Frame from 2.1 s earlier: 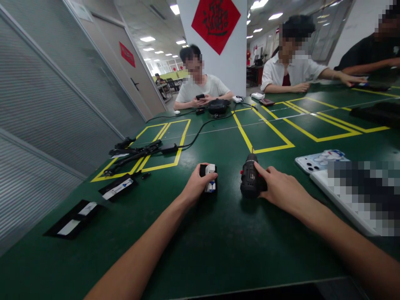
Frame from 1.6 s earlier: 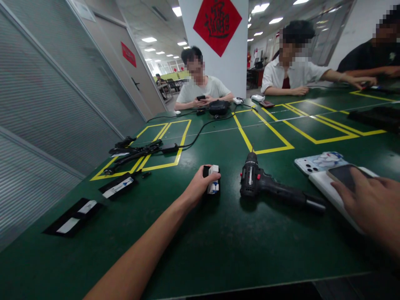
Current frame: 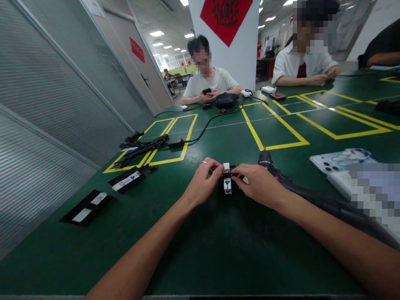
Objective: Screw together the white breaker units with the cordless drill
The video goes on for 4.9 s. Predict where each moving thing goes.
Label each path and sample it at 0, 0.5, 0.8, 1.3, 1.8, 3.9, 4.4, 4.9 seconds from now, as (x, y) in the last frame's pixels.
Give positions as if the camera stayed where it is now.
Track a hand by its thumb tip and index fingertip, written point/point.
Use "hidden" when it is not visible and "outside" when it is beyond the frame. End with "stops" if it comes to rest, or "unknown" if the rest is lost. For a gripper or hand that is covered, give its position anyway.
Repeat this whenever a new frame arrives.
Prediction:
white breaker unit on black base: (227, 179) (226, 180) (228, 178) (227, 179) (229, 178) (154, 193) (152, 194) (147, 202)
small black bracket: (227, 174) (226, 173) (186, 159) (178, 165) stops
left hand: (224, 167)/(225, 172) (226, 175)/(227, 174) (185, 160)/(185, 160) (183, 157)/(183, 155) (233, 197)/(236, 165) unknown
right hand: (234, 179)/(230, 176) (234, 178)/(230, 174) (236, 177)/(231, 173) (235, 178)/(231, 174) (230, 196)/(227, 160) (144, 210)/(156, 171) (146, 212)/(156, 174) (146, 216)/(152, 183)

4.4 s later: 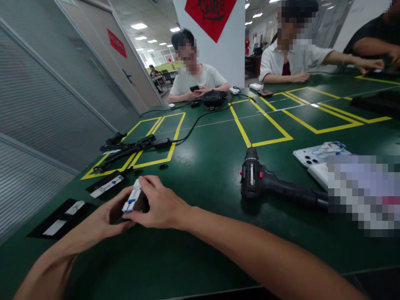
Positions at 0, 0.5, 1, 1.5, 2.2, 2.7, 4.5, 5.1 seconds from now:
white breaker unit on black base: (134, 198) (130, 207) (136, 203) (138, 204) (138, 204) (133, 205) stops
small black bracket: (164, 167) (164, 167) (164, 167) (162, 167) (156, 181) (127, 203) (131, 198) (131, 197)
left hand: (133, 223)/(137, 184) (132, 221)/(135, 187) (137, 195)/(142, 183) (138, 194)/(143, 183) (119, 197)/(126, 187) (125, 204)/(126, 199) unknown
right hand: (126, 218)/(137, 178) (128, 222)/(133, 188) (140, 200)/(147, 176) (168, 174)/(163, 170) (161, 183)/(158, 181) (135, 206)/(132, 202) (137, 203)/(139, 200) (137, 204)/(137, 200)

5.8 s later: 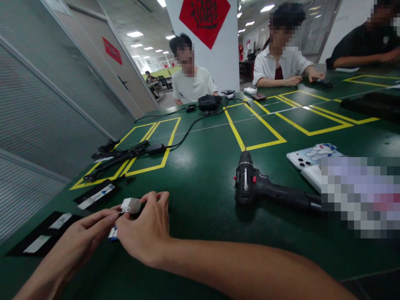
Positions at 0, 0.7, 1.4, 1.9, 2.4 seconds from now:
black cordless drill: (257, 184) (257, 184) (257, 184) (255, 183) (318, 181)
white breaker unit on black base: (125, 217) (132, 216) (175, 201) (205, 174) (206, 179)
small black bracket: (121, 213) hidden hidden (204, 170) (205, 176)
left hand: (120, 213)/(123, 208) (133, 215)/(134, 197) (178, 198)/(185, 191) (207, 170)/(213, 167) (208, 177)/(211, 172)
right hand: (129, 217)/(141, 204) (134, 213)/(141, 207) (180, 192)/(180, 194) (265, 197)/(256, 169) (292, 189)/(285, 174)

